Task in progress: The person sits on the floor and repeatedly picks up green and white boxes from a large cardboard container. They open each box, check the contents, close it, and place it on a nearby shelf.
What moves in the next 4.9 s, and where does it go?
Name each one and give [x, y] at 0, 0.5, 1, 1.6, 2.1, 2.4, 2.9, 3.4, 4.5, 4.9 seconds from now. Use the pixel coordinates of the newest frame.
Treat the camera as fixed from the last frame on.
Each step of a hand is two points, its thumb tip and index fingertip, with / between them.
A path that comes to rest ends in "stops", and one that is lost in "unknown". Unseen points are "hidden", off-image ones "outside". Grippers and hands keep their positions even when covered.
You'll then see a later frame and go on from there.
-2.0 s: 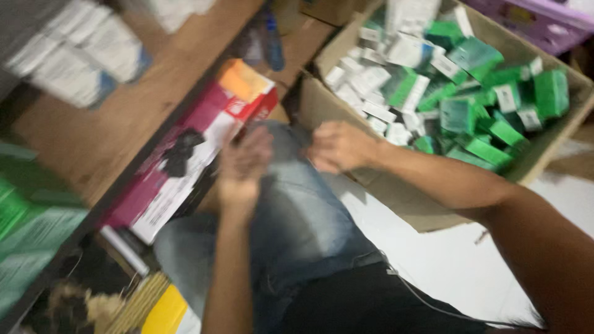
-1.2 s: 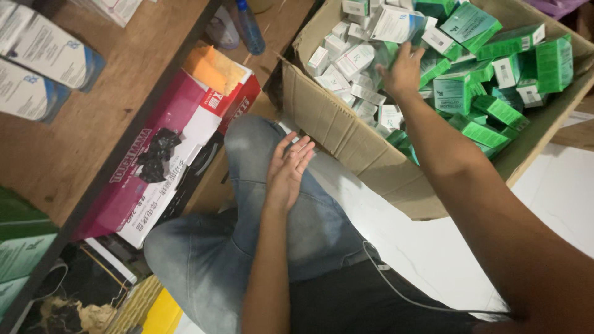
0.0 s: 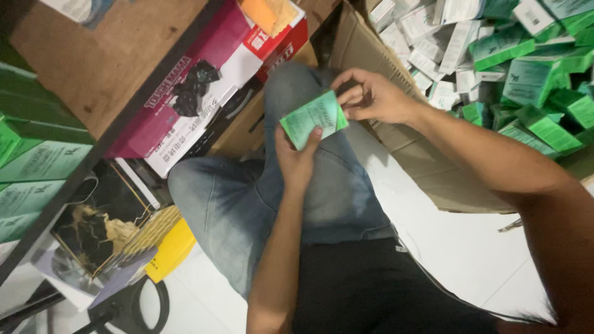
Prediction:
left hand: [318, 131]/[298, 120] [320, 136]/[280, 116] [308, 140]/[279, 119] [316, 144]/[286, 121] [312, 144]/[285, 123] [312, 144]/[285, 123] [310, 145]/[283, 123] stops
right hand: [347, 117]/[335, 91] [349, 119]/[336, 86] [351, 117]/[336, 113] [337, 125]/[339, 120] [344, 112]/[345, 113] [346, 108]/[346, 109] [350, 97]/[349, 98] [350, 108]/[346, 99] [350, 113]/[336, 100] [340, 122]/[330, 103]

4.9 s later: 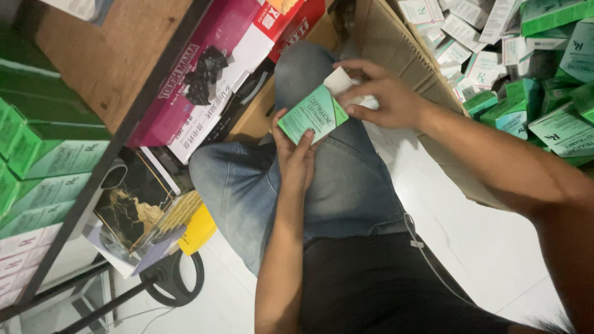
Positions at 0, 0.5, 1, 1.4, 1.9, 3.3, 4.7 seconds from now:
green ceftriaxone medicine box: [313, 115] [309, 112] [303, 115] [157, 148] outside hidden hidden
left hand: [311, 134]/[285, 112] [312, 138]/[282, 111] [318, 133]/[274, 116] [187, 167]/[134, 168] [38, 182]/outside [284, 140]/[276, 123] [349, 131]/[334, 101]
right hand: [347, 112]/[335, 93] [350, 120]/[334, 89] [349, 124]/[320, 96] [181, 144]/[145, 104] [24, 153]/outside [289, 159]/[279, 147] [385, 98]/[387, 84]

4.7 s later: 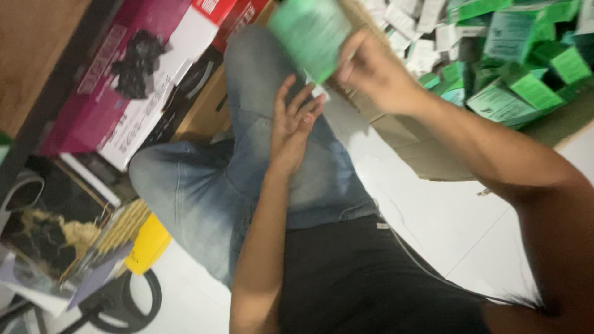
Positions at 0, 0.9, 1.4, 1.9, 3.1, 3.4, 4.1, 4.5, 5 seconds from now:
green ceftriaxone medicine box: [311, 32] [312, 90] [309, 97] [303, 102] stops
left hand: [313, 114]/[294, 84] [304, 114]/[269, 102] [314, 119]/[266, 100] [320, 122]/[266, 95] stops
right hand: [346, 76]/[346, 61] [344, 74]/[341, 68] [344, 90]/[349, 74] [348, 78]/[339, 58] [334, 103]/[331, 91] [343, 79]/[340, 74] stops

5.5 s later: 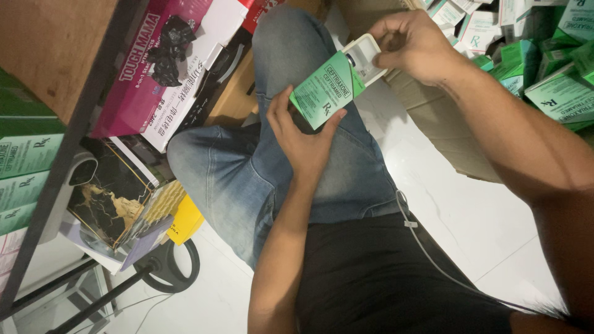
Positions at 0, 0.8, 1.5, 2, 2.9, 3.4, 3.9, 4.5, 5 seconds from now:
left hand: [343, 112]/[289, 86] [344, 114]/[289, 86] [342, 113]/[287, 85] [340, 113]/[287, 85] [344, 117]/[291, 86] [344, 115]/[290, 88] [344, 115]/[289, 91] [347, 117]/[298, 94] [341, 115]/[286, 91]
right hand: [374, 61]/[370, 49] [366, 71]/[364, 63] [369, 65]/[363, 44] [380, 58]/[362, 35] [367, 84]/[370, 46] [364, 77]/[372, 35] [364, 82]/[359, 69] [358, 84]/[357, 77] [366, 62]/[361, 61]

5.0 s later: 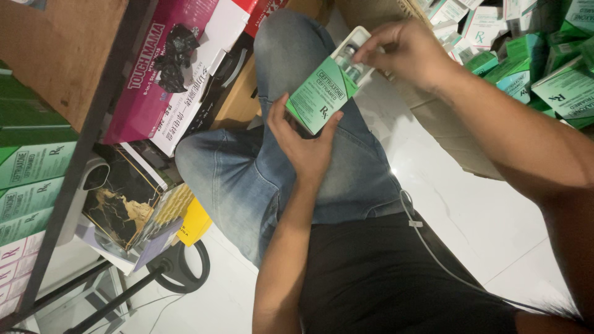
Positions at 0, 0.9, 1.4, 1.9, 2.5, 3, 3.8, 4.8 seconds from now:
left hand: [341, 115]/[284, 93] [338, 115]/[284, 96] [342, 117]/[288, 96] [340, 116]/[285, 96] [349, 123]/[293, 99] [347, 121]/[294, 102] [347, 121]/[294, 101] [353, 131]/[299, 101]
right hand: [364, 62]/[359, 60] [361, 69]/[358, 59] [357, 86]/[355, 82] [361, 59]/[355, 48] [366, 86]/[347, 66] [359, 82]/[336, 57] [357, 89]/[356, 74] [351, 97]/[345, 72]

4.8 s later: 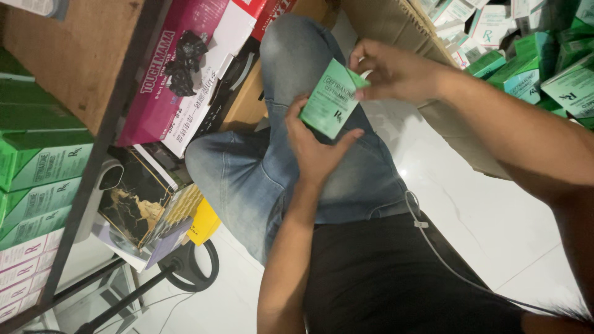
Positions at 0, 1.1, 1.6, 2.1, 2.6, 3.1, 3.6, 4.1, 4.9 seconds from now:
green ceftriaxone medicine box: [334, 98] [164, 124] outside outside hidden hidden hidden hidden hidden
green ceftriaxone medicine box: hidden hidden hidden hidden hidden hidden hidden [505, 28] [361, 93]
left hand: [358, 129]/[305, 101] [198, 162]/[137, 170] [15, 189]/outside outside [46, 170]/outside [347, 112]/[333, 77] [358, 112]/[353, 89] [362, 122]/[353, 95] [359, 119]/[327, 91]
right hand: [357, 96]/[350, 71] [186, 132]/[171, 91] outside outside [64, 163]/[6, 161] outside [478, 83]/[480, 63] [528, 29]/outside [389, 83]/[371, 55]

